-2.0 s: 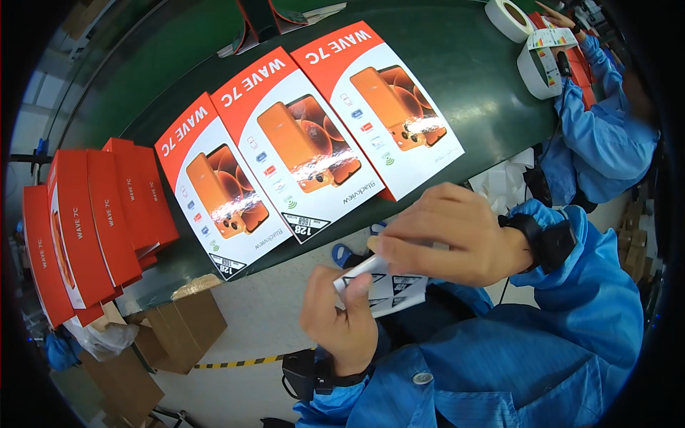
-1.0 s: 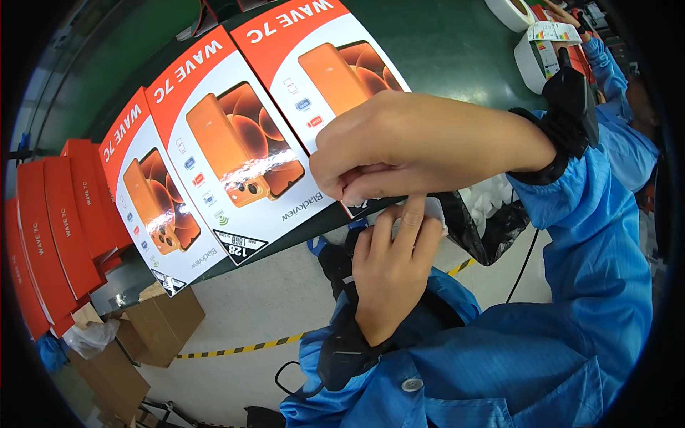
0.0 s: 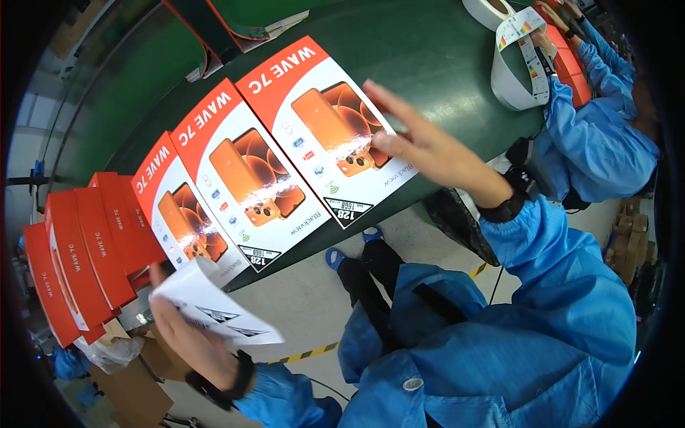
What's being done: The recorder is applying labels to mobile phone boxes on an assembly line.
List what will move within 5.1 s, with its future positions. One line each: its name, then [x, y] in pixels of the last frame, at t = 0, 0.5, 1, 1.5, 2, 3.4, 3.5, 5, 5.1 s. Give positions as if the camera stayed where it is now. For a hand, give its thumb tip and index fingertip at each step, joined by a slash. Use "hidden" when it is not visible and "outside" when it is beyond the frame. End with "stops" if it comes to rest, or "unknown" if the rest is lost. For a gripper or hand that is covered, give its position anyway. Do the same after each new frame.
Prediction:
white label backing sheet: [217, 307] [423, 181] [402, 209] [311, 287] [312, 263] [316, 269] [315, 269] [266, 311] [268, 321]
row of three orange-and-white phone boxes: [252, 177] [448, 72] [382, 93] stops
black triangular 128 label: [347, 211] [513, 106] [510, 78] hidden hidden hidden hidden hidden hidden
black triangular 128 label: hidden hidden [371, 176] [273, 238] [222, 271] stops
left hand: [156, 297]/[163, 269] [408, 114]/[402, 116] [361, 171]/[359, 176] [256, 269]/[281, 266] [307, 263]/[296, 263] [307, 261]/[300, 266] [307, 261]/[300, 266] [240, 304]/[232, 295] [245, 299]/[242, 302]
right hand: [379, 139]/[370, 86] [511, 87]/[495, 69] [392, 190]/[378, 143] [267, 251]/[262, 239] [219, 267]/[221, 259] [218, 265]/[219, 260] [220, 265]/[220, 261] [268, 310]/[259, 280] [257, 304]/[261, 274]

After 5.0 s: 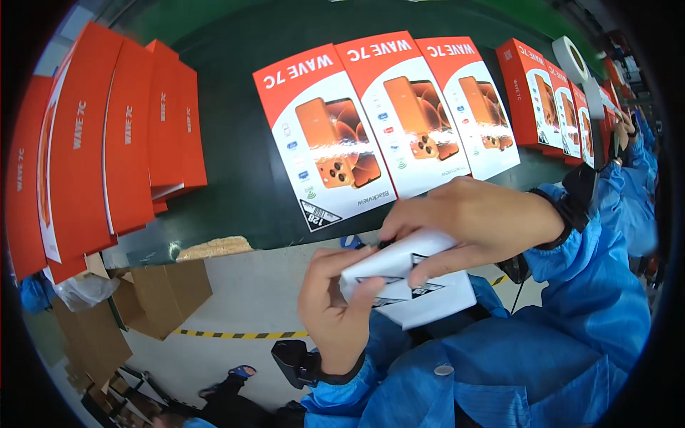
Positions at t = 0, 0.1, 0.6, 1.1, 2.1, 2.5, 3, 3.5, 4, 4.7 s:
white label backing sheet: [412, 284] [413, 297] [436, 290] [465, 223] [466, 236] [465, 267] [492, 251] [508, 223] [507, 227] [501, 263]
black triangular 128 label: [420, 260] [417, 248] [412, 216] [407, 190] [405, 184] stops
black triangular 128 label: hidden hidden hidden hidden hidden [442, 243] [515, 165] [473, 177] [471, 180] [468, 172]
left hand: [378, 270]/[352, 254] [376, 263]/[358, 267] [370, 256]/[355, 249] [468, 237]/[452, 235] [468, 234]/[450, 233] [423, 240]/[422, 233] [477, 240]/[470, 237] [501, 217]/[492, 215] [499, 218]/[491, 216] [490, 247]/[482, 241]
right hand: [417, 282]/[399, 240] [418, 271]/[417, 232] [442, 253]/[439, 240] [404, 185]/[409, 174] [404, 171]/[403, 143] [447, 235]/[440, 219] [509, 157]/[510, 154] [475, 172]/[480, 163] [474, 175]/[476, 163] [465, 148]/[461, 97]

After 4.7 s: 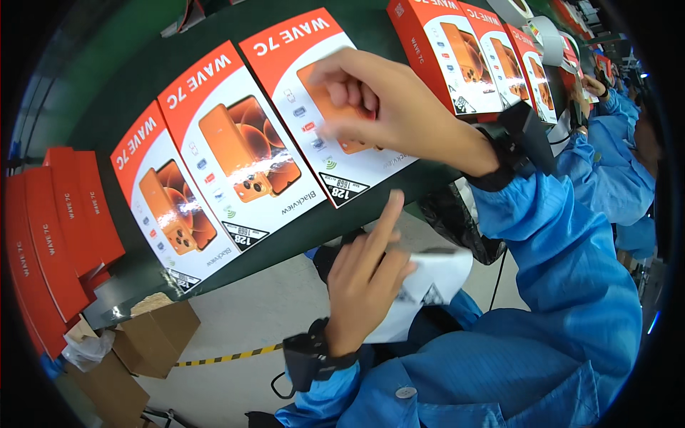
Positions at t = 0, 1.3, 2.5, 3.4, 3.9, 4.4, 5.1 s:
white label backing sheet: [423, 287] [497, 151] [100, 305] [138, 334] [104, 334] hidden hidden
row of three orange-and-white phone boxes: [241, 144] [512, 62] [543, 55] [543, 55] [543, 55] [543, 55] hidden
stack of orange-and-white phone boxes: [59, 235] [59, 235] [50, 223] [94, 234] [40, 200] stops
pair of orange-and-white phone boxes: hidden hidden [24, 243] [35, 258] hidden hidden hidden
left hand: [408, 267]/[392, 265] [475, 63]/[455, 50] [80, 306]/[81, 291] [106, 291]/[109, 272] [76, 337]/[81, 322] unknown
right hand: [328, 158]/[315, 88] [551, 98]/[543, 85] [83, 190]/[88, 194] [59, 269]/[72, 250] [572, 24]/outside unknown

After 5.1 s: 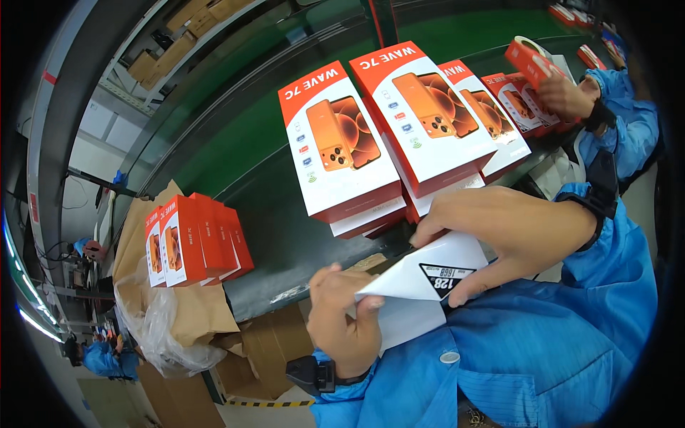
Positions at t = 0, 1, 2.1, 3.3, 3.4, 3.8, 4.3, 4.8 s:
white label backing sheet: [420, 284] [373, 265] [320, 292] [354, 210] [351, 209] [353, 206] [360, 207] [299, 222]
black triangular 128 label: [444, 279] [419, 236] hidden [324, 208] [325, 206] [328, 206] [327, 206] [323, 202]
left hand: [381, 289]/[361, 283] [374, 273]/[333, 257] [334, 287]/[325, 282] [417, 238]/[399, 235] [417, 238]/[399, 235] [419, 241]/[401, 235] [418, 241]/[400, 235] [346, 241]/[357, 235]
right hand: [457, 299]/[420, 230] [431, 261]/[406, 227] [374, 287]/[374, 262] [315, 202]/[317, 195] [320, 197]/[319, 191] [323, 194]/[323, 186] [322, 202]/[309, 177] [365, 247]/[356, 222]

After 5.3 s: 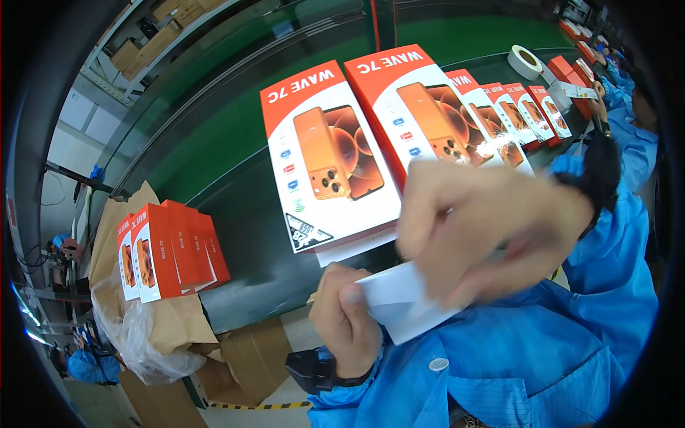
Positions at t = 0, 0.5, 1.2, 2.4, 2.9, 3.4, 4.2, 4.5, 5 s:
white label backing sheet: [405, 302] [499, 230] [497, 220] [388, 345] [225, 379] [202, 368] hidden hidden hidden
black triangular 128 label: [394, 255] [440, 204] [436, 208] stops
left hand: [351, 281]/[369, 280] [486, 259]/[469, 257] [484, 258]/[461, 259] [307, 335]/[324, 333] [249, 417]/[249, 411] [231, 353]/[228, 350] [354, 247]/[346, 225] [357, 243]/[350, 222] [358, 242]/[350, 220]
right hand: [449, 319]/[449, 294] [430, 199]/[427, 180] [428, 195]/[424, 189] [391, 154]/[385, 128] [413, 97]/[419, 93] [461, 80]/[469, 81] unknown

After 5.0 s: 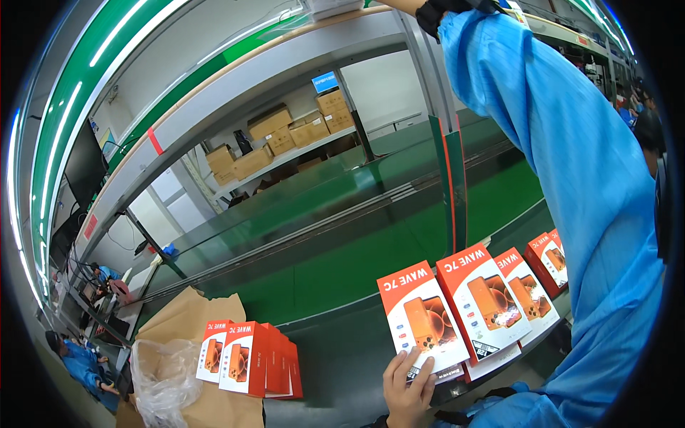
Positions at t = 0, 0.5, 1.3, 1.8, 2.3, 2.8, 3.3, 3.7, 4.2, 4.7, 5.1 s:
pair of orange-and-white phone boxes: [453, 312] [453, 312] [453, 312] [461, 312] [591, 243] [566, 241] stops
sheet of black triangular labels: hidden hidden [427, 398] [415, 369] [591, 327] [571, 286] [581, 278] [565, 331] [522, 368] [516, 371] [488, 393]
black triangular 128 label: [484, 350] [484, 350] [484, 350] [484, 350] [609, 283] hidden hidden hidden hidden hidden hidden
left hand: [433, 373]/[431, 359] [427, 384]/[416, 367] [398, 398]/[397, 398] [375, 360]/[389, 346] [573, 292]/[566, 294] [560, 265]/[559, 269] [567, 290]/[566, 293] [554, 342]/[545, 339] [525, 371]/[516, 365] [504, 367]/[496, 366] [483, 396]/[478, 393]

